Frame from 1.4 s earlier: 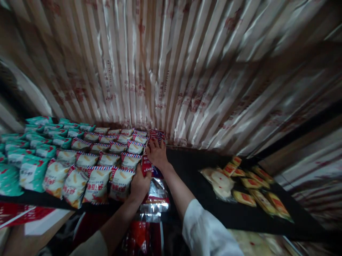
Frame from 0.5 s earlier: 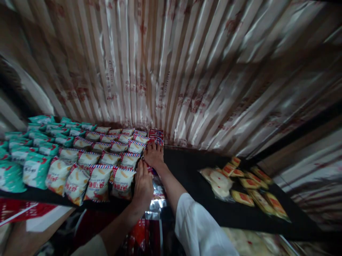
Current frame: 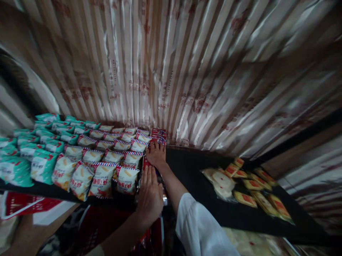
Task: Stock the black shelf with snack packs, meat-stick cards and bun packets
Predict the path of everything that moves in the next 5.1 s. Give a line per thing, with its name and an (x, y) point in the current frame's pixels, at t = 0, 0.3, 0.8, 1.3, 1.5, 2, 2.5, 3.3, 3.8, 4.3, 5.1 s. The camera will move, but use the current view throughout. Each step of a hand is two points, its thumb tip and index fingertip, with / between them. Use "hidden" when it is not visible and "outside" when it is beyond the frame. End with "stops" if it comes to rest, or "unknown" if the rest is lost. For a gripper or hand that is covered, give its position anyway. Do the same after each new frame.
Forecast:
red and silver foil snack pouch: (155, 169) (155, 169) (154, 168) (154, 169) (154, 168) (155, 169) (152, 170) (149, 174) stops
red and silver foil snack pouch: hidden hidden hidden hidden hidden hidden hidden (120, 238) (119, 241) (117, 245) (140, 250)
left hand: (157, 183)/(154, 167) (154, 186)/(154, 169) (153, 186)/(153, 169) (153, 185)/(152, 168) (154, 185)/(153, 169) (154, 185)/(154, 168) (154, 189)/(158, 174) (111, 245)/(117, 241) unknown
right hand: (147, 149)/(151, 143) (149, 146)/(150, 143) (149, 146)/(151, 139) (148, 146)/(150, 140) (149, 146)/(151, 140) (151, 143)/(151, 139) (176, 173)/(174, 165) unknown

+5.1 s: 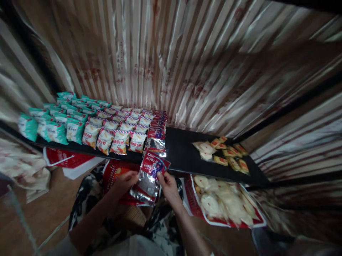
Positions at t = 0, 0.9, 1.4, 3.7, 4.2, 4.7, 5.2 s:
red and silver foil snack pouch: (150, 178) (173, 142) (163, 121) (160, 119) stops
red and silver foil snack pouch: hidden hidden hidden (135, 190) (139, 181) (150, 173) (154, 175)
left hand: (138, 176)/(139, 177) (159, 155)/(162, 148) (166, 136)/(168, 129) (130, 182)/(134, 183) (124, 165)/(126, 160) (141, 178)/(142, 182) (147, 180)/(147, 182)
right hand: (158, 173)/(154, 176) (177, 147)/(177, 145) (168, 121)/(167, 121) (137, 193)/(135, 190) (144, 183)/(142, 188) (154, 177)/(151, 179) (160, 179)/(157, 181)

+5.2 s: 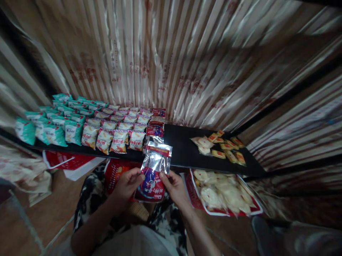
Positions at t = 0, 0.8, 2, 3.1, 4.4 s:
red and silver foil snack pouch: (154, 171) (163, 183) (163, 162) (160, 121) (158, 124)
left hand: (148, 176)/(147, 179) (144, 184)/(154, 172) (157, 161)/(151, 152) (161, 138)/(161, 128) (163, 137)/(163, 130)

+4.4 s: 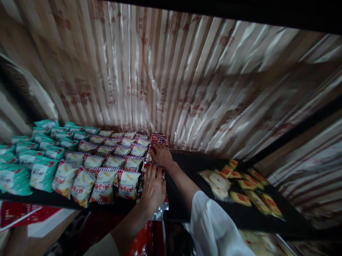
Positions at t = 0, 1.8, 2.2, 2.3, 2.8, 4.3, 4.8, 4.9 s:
red and silver foil snack pouch: hidden outside outside outside outside (153, 251) outside (166, 252)
left hand: (162, 180)/(161, 167) outside outside/(121, 255) outside outside outside outside/(144, 250) outside/(145, 244)

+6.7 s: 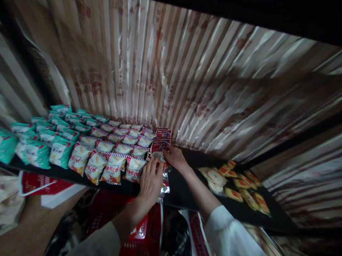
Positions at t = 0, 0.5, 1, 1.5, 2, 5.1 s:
left hand: (160, 173)/(162, 162) (158, 171)/(162, 162) (159, 172)/(161, 164) (160, 175)/(160, 164) (155, 185)/(158, 172) unknown

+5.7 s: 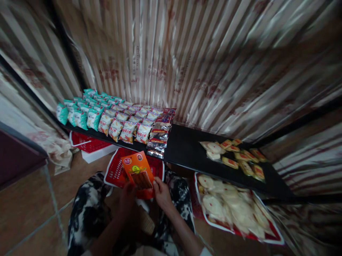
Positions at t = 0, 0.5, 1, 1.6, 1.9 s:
orange meat-stick pack: (139, 176) (144, 175) (154, 176) (177, 169) (185, 162)
left hand: (138, 184)/(136, 184) (144, 182)/(139, 179) (151, 182)/(147, 180) (168, 169)/(168, 172) (174, 167)/(173, 158)
right hand: (154, 180)/(149, 184) (158, 180)/(154, 183) (167, 184)/(162, 186) (188, 174)/(184, 175) (194, 169)/(191, 170)

